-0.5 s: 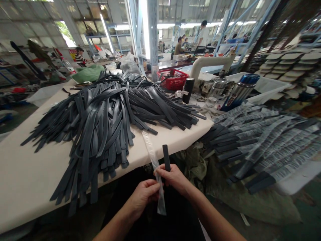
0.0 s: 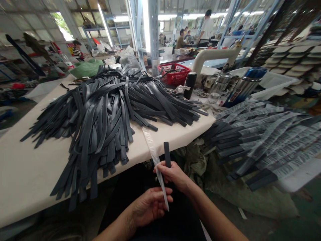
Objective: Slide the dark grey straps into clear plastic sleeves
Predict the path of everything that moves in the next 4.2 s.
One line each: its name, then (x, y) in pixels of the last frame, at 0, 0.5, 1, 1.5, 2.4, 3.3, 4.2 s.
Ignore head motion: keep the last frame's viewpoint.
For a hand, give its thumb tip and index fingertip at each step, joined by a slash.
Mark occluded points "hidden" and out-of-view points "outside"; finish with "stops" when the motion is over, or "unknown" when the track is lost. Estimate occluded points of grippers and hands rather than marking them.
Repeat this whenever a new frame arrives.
dark grey strap: (168, 159) (172, 160) (186, 194) (190, 199) (190, 209) (184, 200) (182, 194)
clear plastic sleeve: (156, 164) (160, 166) (159, 160) (160, 162) (166, 158) (163, 159) (167, 161)
left hand: (166, 192)/(170, 191) (173, 202)/(173, 201) (173, 193)/(175, 193) (175, 190)/(181, 195) (178, 181)/(176, 183) (176, 180)/(176, 184) (182, 187)/(182, 193)
right hand: (157, 165)/(156, 172) (165, 162)/(160, 168) (173, 196)/(175, 206) (178, 198)/(180, 210) (186, 208)/(182, 229) (178, 202)/(178, 227) (179, 196)/(180, 225)

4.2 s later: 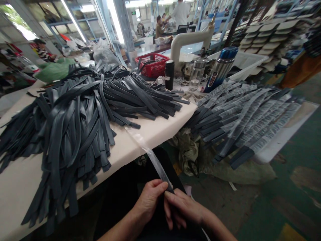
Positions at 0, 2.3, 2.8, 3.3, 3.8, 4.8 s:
dark grey strap: (169, 187) (158, 178) (199, 193) (202, 194) (199, 188) (209, 201)
clear plastic sleeve: (152, 157) (150, 163) (197, 174) (189, 173) (190, 176) (196, 185)
left hand: (167, 181)/(169, 186) (172, 204)/(173, 208) unknown
right hand: (164, 190)/(168, 218) (148, 159)/(142, 166) (196, 172)/(191, 175) (204, 202)/(206, 222) (207, 198)/(215, 216) (221, 216)/(209, 202)

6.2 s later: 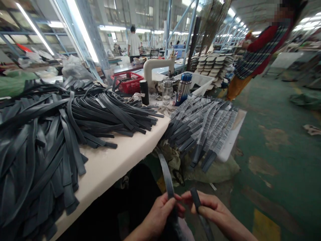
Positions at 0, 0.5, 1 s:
dark grey strap: (171, 191) (174, 184) (166, 188)
clear plastic sleeve: (167, 177) (187, 185) (169, 204)
right hand: (196, 208)/(191, 215) (180, 151)/(174, 153) (166, 165)/(159, 166)

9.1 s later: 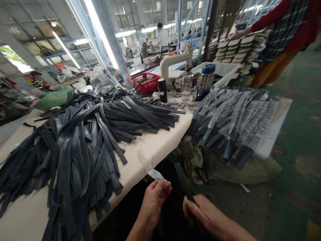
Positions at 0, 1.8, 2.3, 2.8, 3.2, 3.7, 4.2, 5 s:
dark grey strap: (187, 191) (170, 180) (190, 187) (210, 196) (206, 193) (203, 187) (200, 181) (201, 190)
clear plastic sleeve: (150, 169) (159, 163) (178, 172) (198, 181) (196, 180) (196, 178) (196, 175) (206, 201)
left hand: (164, 180)/(165, 184) (182, 191)/(185, 193) unknown

